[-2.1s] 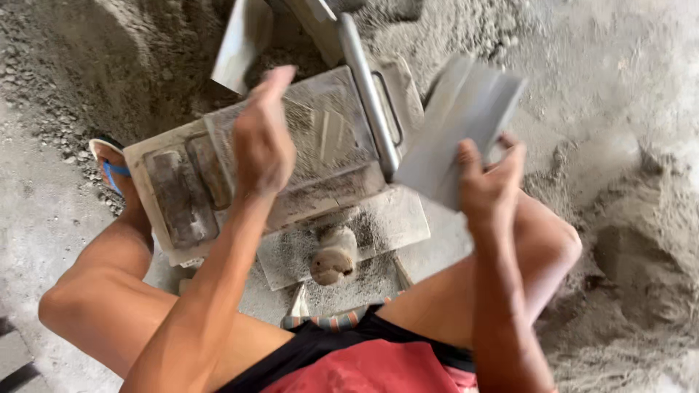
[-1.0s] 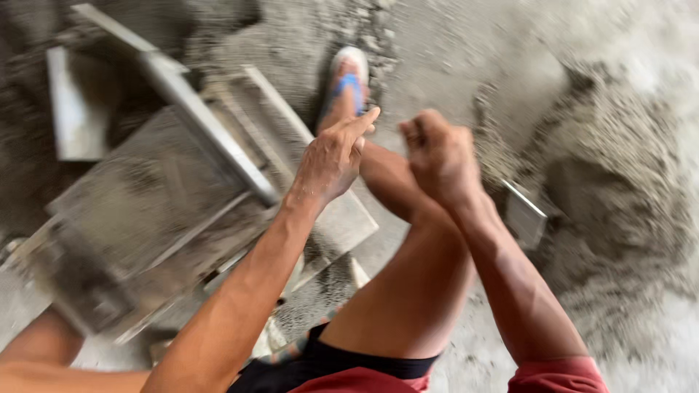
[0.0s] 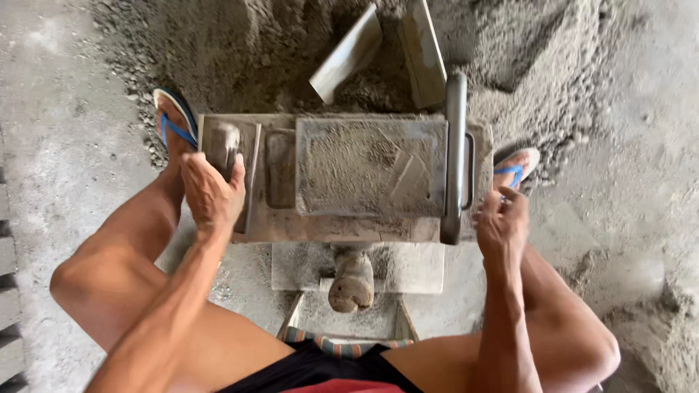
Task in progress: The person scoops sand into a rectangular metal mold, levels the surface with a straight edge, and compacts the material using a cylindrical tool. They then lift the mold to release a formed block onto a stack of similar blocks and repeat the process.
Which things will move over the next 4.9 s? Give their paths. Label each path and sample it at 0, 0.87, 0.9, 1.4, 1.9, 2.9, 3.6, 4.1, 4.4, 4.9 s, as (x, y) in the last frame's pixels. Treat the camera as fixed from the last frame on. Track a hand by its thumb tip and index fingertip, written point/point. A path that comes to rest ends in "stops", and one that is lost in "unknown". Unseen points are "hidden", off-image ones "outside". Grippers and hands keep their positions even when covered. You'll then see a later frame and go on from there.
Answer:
cylindrical steel rod: (454, 156) (454, 153) (455, 154) (482, 170) (398, 170) (386, 205) (393, 174) (388, 211) (391, 211) (480, 210)
metal press lid with grip: (229, 172) (372, 162) (373, 163) (380, 151) (357, 164) (358, 172) (361, 170) (365, 165) (367, 167) (375, 168)
left hand: (248, 162)/(212, 163) (405, 194)/(391, 157) (405, 194)/(393, 155) (416, 191)/(400, 143) (355, 214)/(342, 146) (356, 213)/(344, 147) (358, 218)/(340, 149) (353, 217)/(339, 147) (354, 214)/(340, 148) (317, 138)/(296, 120)
right hand: (492, 195)/(502, 191) (474, 190)/(472, 187) (473, 197)/(473, 191) (468, 203)/(465, 196) (389, 174)/(383, 181) (377, 185)/(378, 213) (387, 191)/(382, 210) (380, 194)/(377, 225) (385, 192)/(380, 219) (473, 185)/(461, 215)

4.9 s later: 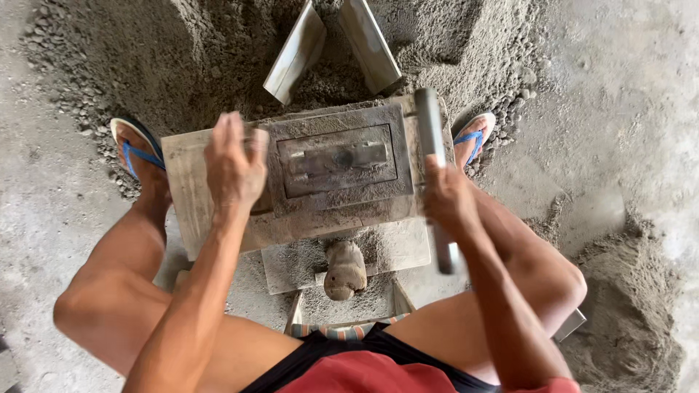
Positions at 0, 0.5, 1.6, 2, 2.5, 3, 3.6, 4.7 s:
cylindrical steel rod: (437, 180) (433, 156) stops
rectangular metal mold with handles: (336, 159) (338, 165) (340, 213) (362, 290) (356, 257) stops
metal press lid with grip: (336, 159) (336, 159) (339, 214) (362, 294) (362, 317) (363, 290) (337, 258) (216, 178)
gray molded block: hidden hidden hidden (357, 249) (348, 283) (348, 283) (348, 283) (359, 265)
left hand: (274, 141)/(253, 128) (244, 140)/(248, 147) (285, 148)/(283, 141) (273, 267)/(276, 279) (292, 257)/(294, 270) (385, 323)/(369, 283) (354, 284)/(334, 252) (284, 265)/(304, 267)
right hand: (426, 159)/(422, 188) (438, 152)/(443, 142) (436, 226)/(426, 228) (452, 240)/(439, 254) (415, 234)/(414, 235) (417, 305)/(411, 281) (383, 281)/(377, 242) (424, 269)/(419, 263)

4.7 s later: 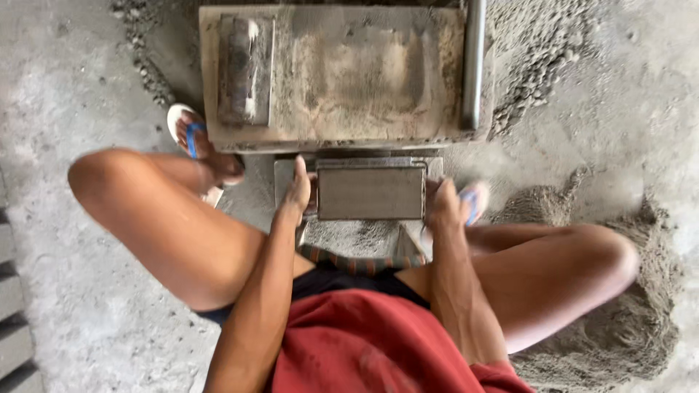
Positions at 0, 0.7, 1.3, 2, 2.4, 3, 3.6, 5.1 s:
gray molded block: (370, 192) (339, 48) hidden hidden outside outside outside hidden
left hand: (300, 161)/(317, 178) (173, 7)/(223, 14) unknown
right hand: (440, 188)/(435, 185) outside unknown

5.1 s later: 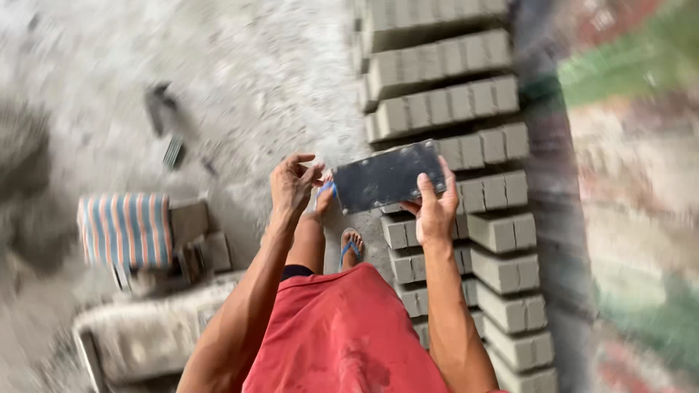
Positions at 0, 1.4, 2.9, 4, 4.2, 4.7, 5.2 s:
rectangular metal mold with handles: hidden (161, 280) (161, 280) (151, 352) (157, 354) (161, 349) hidden
black rectangular base plate: (388, 177) outside (157, 352) (157, 352) (157, 352) (157, 352) hidden
left hand: (319, 172)/(312, 162) outside (178, 298)/(178, 293) (200, 360)/(196, 350) (204, 361)/(205, 350) outside outside
right hand: (421, 181)/(441, 163) outside (113, 312)/(115, 307) (89, 383)/(99, 373) (98, 384)/(107, 376) outside outside

